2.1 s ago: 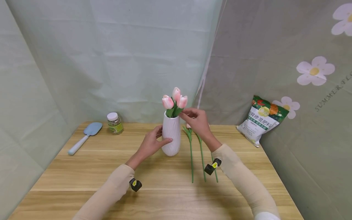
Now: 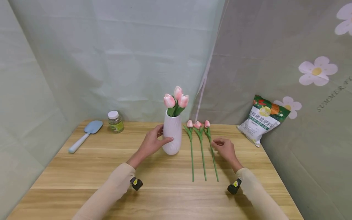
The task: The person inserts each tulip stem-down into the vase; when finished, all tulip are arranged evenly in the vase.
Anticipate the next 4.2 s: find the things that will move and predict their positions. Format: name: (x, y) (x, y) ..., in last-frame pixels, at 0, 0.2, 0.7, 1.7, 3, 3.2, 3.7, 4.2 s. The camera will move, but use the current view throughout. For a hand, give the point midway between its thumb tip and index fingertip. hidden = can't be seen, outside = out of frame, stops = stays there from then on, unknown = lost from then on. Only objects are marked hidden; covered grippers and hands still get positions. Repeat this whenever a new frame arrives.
pink tulip with green stem: (212, 149) (212, 149) (212, 149) (212, 149) (220, 135) (219, 132) (221, 120) (225, 112)
right hand: (207, 142) (207, 143) (205, 145) (205, 146) (213, 132) (213, 130) (213, 124) (215, 116)

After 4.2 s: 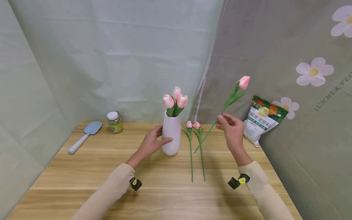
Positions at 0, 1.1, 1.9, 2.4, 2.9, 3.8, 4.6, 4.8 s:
pink tulip with green stem: (223, 112) (227, 82) (214, 83) (202, 92) (197, 97) (188, 95) (186, 95) (187, 97)
right hand: (214, 116) (211, 89) (197, 92) (185, 104) (179, 110) (172, 111) (173, 111) (173, 114)

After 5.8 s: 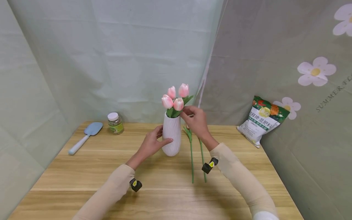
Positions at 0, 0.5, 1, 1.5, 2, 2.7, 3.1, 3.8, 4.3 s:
right hand: (173, 111) (175, 113) (184, 117) (192, 129) (197, 140) (196, 145) stops

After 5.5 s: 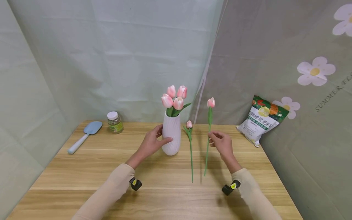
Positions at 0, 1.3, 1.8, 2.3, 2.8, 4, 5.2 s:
pink tulip with green stem: (210, 133) (216, 106) (225, 91) (228, 81) (222, 78) (200, 95) (188, 100)
right hand: (203, 133) (207, 111) (212, 99) (213, 87) (206, 84) (183, 106) (175, 112)

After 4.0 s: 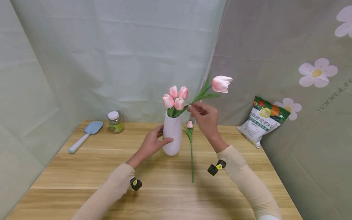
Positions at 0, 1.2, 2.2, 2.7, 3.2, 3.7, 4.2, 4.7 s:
pink tulip with green stem: (201, 96) (189, 101) stops
right hand: (184, 107) (176, 113) (180, 115) (185, 127) (187, 137) (187, 143) stops

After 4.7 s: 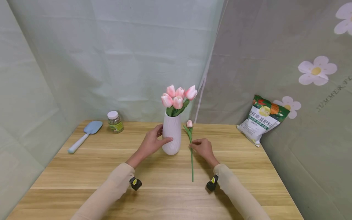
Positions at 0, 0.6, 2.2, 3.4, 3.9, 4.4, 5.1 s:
pink tulip with green stem: (191, 150) (192, 149) (198, 140) (212, 113) (221, 100) (227, 87) (230, 82)
right hand: (185, 144) (184, 145) (192, 135) (205, 117) (211, 104) (216, 92) (217, 86)

